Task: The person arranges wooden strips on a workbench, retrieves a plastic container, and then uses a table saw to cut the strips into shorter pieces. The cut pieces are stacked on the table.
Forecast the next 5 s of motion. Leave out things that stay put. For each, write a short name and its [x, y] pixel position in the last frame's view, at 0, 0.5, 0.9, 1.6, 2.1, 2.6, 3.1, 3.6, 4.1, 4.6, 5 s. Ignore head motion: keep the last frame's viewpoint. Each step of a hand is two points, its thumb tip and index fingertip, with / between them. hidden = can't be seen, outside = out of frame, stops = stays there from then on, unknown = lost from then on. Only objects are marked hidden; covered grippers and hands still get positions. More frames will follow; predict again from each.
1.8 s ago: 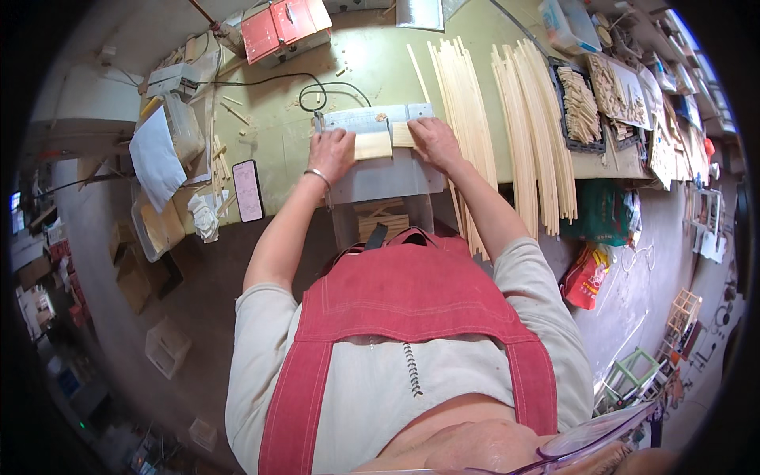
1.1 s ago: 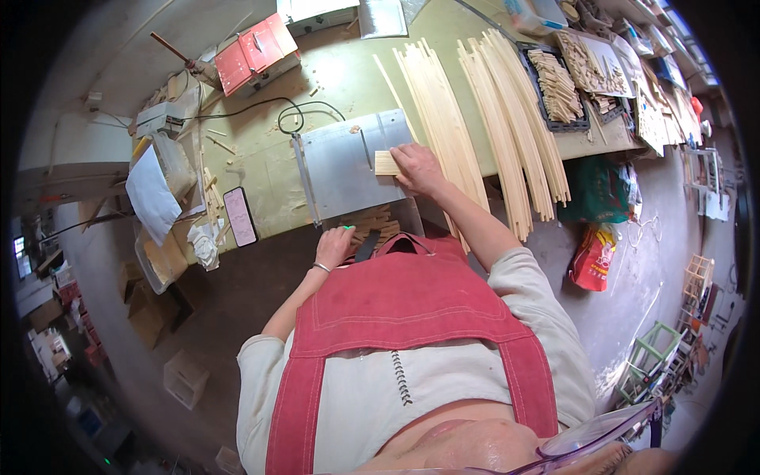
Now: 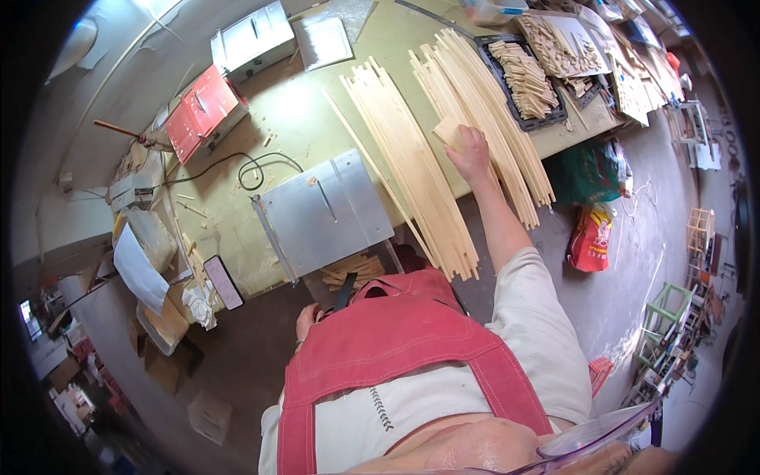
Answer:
short wooden strip offcut bundle: [454, 133] [456, 126] [456, 123] [466, 124] stops
single long wooden strip: [379, 176] [379, 176] [379, 176] [379, 176] [393, 184] [397, 179] hidden hidden hidden hidden hidden
left hand: [321, 313]/[317, 304] [323, 319]/[313, 313] [317, 319]/[314, 310] [410, 237]/[415, 236] [410, 222]/[412, 224] [413, 221]/[411, 226] [414, 216]/[404, 215] [428, 219]/[424, 221] [436, 216]/[432, 212] [425, 223]/[421, 221] [426, 226]/[424, 224]
right hand: [448, 147]/[460, 127] [452, 136]/[460, 114] [455, 132]/[460, 107] [463, 222]/[472, 205] [462, 265]/[470, 253] [462, 266]/[469, 255] [460, 266]/[467, 255] [466, 264]/[473, 253] [467, 272]/[474, 262] [447, 264]/[459, 247] [418, 275]/[440, 242]

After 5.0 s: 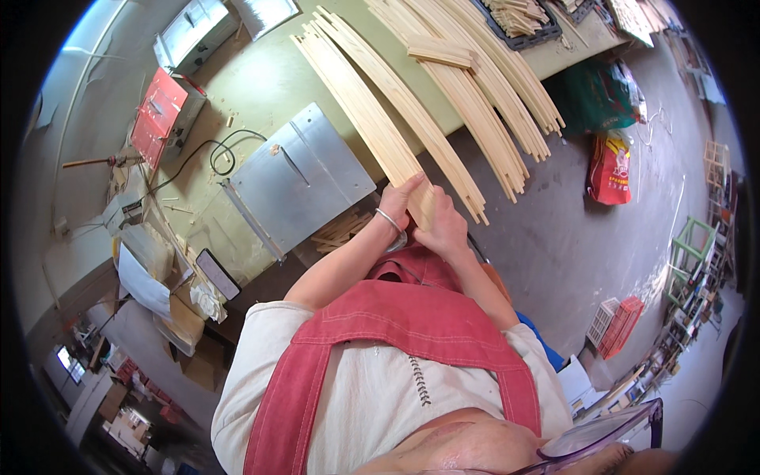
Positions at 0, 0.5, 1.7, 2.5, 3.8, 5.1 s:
bundle of long wooden strips: [368, 119] [401, 93] [226, 100] [230, 114] [312, 56] [464, 125]
left hand: [418, 173]/[418, 171] [434, 177]/[438, 161] [271, 238]/[269, 215] [264, 248]/[259, 230] [291, 221]/[255, 187] [403, 176]/[393, 146]
right hand: [418, 229]/[437, 188] [422, 252]/[450, 205] [175, 322]/[154, 293] [188, 327]/[167, 308] [207, 247]/[185, 222] [496, 99]/[487, 92]

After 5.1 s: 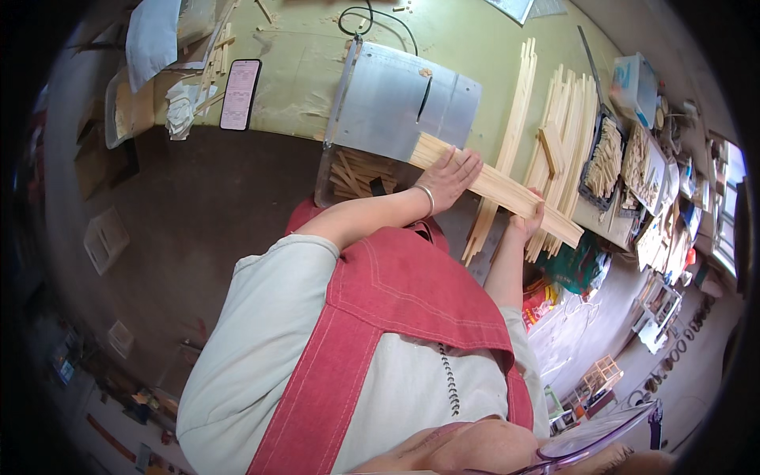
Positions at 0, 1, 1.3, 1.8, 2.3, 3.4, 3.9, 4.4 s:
bundle of long wooden strips: [505, 191] [511, 228] [513, 233] [515, 235] [508, 226] [528, 214] [552, 206] [584, 176]
single long wooden strip: hidden hidden hidden hidden hidden [515, 177] [336, 77] [424, 32]
left hand: [461, 184]/[478, 161] [378, 175]/[382, 173] [372, 179]/[374, 174] [372, 181]/[369, 176] [374, 178]/[369, 172] [298, 115]/[300, 104] unknown
right hand: [541, 201]/[539, 191] [580, 252]/[583, 231] [588, 271]/[594, 251] [595, 272]/[601, 251] [578, 238]/[579, 217] [574, 221]/[572, 202] [581, 201]/[578, 181] [638, 162]/[624, 128]

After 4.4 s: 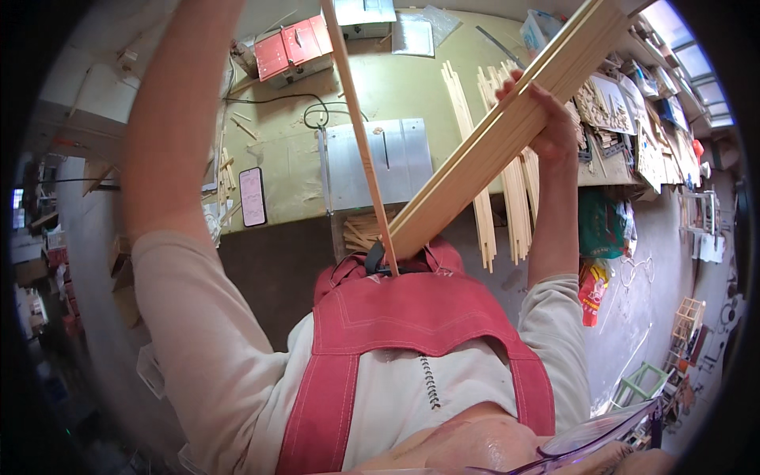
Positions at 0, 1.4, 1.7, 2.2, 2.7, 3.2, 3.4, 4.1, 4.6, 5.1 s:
bundle of long wooden strips: [508, 128] [512, 118] [501, 123] [371, 93] [361, 106] [366, 105] [365, 105] [499, 182] [490, 188] [484, 185]
left hand: outside [469, 142]/[473, 128] [470, 142]/[477, 125] [379, 168]/[380, 128] [363, 181]/[369, 159] [365, 182]/[364, 151] [364, 179]/[362, 145] [462, 200]/[460, 167] [461, 199]/[463, 174] [460, 195]/[464, 173]
right hand: [534, 85]/[513, 73] [516, 96]/[496, 85] [515, 87]/[489, 64] [342, 147]/[330, 126] [333, 174]/[319, 147] [329, 178]/[321, 160] [330, 178]/[321, 159] [533, 168]/[526, 160] [524, 179]/[517, 173] [526, 190]/[535, 193]

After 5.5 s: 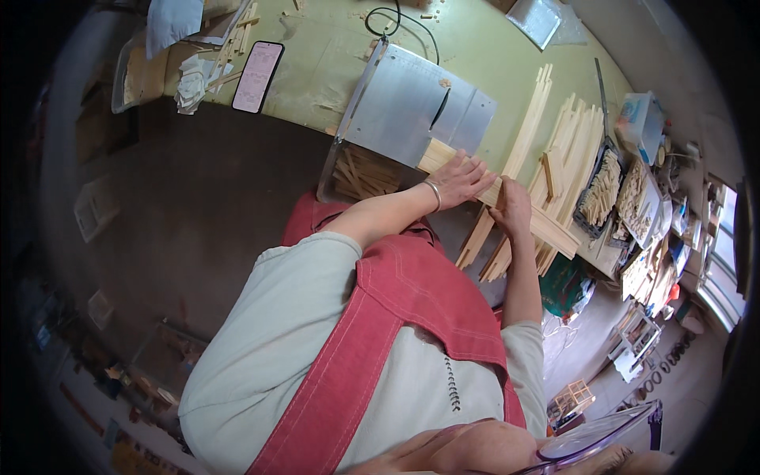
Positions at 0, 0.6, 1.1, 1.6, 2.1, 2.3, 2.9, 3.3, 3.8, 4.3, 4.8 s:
bundle of long wooden strips: [505, 198] [505, 192] [508, 190] [511, 187] [511, 183] [513, 182] [514, 179] [515, 175] [517, 171] [519, 167] [520, 161]
left hand: [477, 188]/[494, 174] [462, 202]/[483, 172] stops
right hand: [491, 209]/[502, 177] [493, 199]/[502, 172] [494, 198]/[504, 169] [496, 193]/[505, 167] [498, 190]/[507, 164] [499, 190]/[507, 163] [502, 186]/[509, 159] [502, 182]/[510, 155] [505, 179]/[512, 153] [506, 176]/[514, 149] [508, 171]/[517, 143]

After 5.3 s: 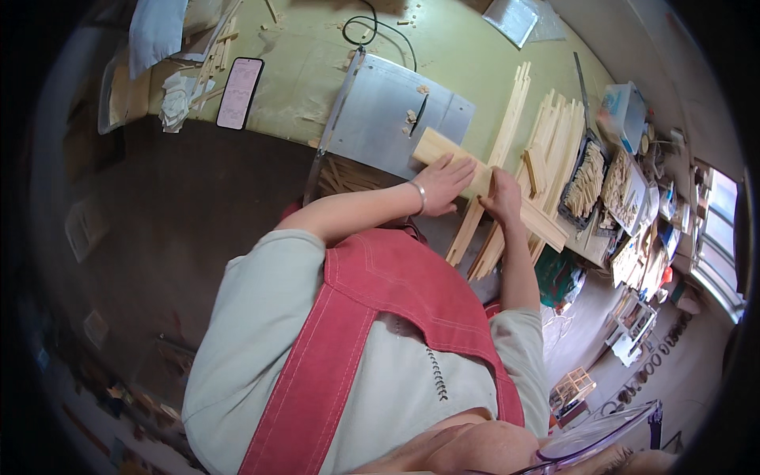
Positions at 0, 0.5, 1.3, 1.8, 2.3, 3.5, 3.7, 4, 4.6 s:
bundle of long wooden strips: [498, 188] [476, 199] [449, 173] [447, 171] [449, 173] [448, 170] [449, 170] [449, 171] [453, 166]
left hand: [452, 202]/[472, 173] [371, 168]/[375, 138] [332, 142]/[351, 112] [328, 141]/[346, 103] [347, 146]/[369, 116] [351, 145]/[374, 118] [350, 145]/[373, 116] [351, 147]/[374, 116] [355, 138]/[377, 110]
right hand: [482, 197]/[493, 170] [459, 202]/[466, 183] [420, 171]/[428, 143] [423, 169]/[431, 143] [424, 170]/[435, 141] [453, 181]/[462, 155] [449, 178]/[460, 150] [434, 172]/[440, 145] [439, 164]/[443, 140]

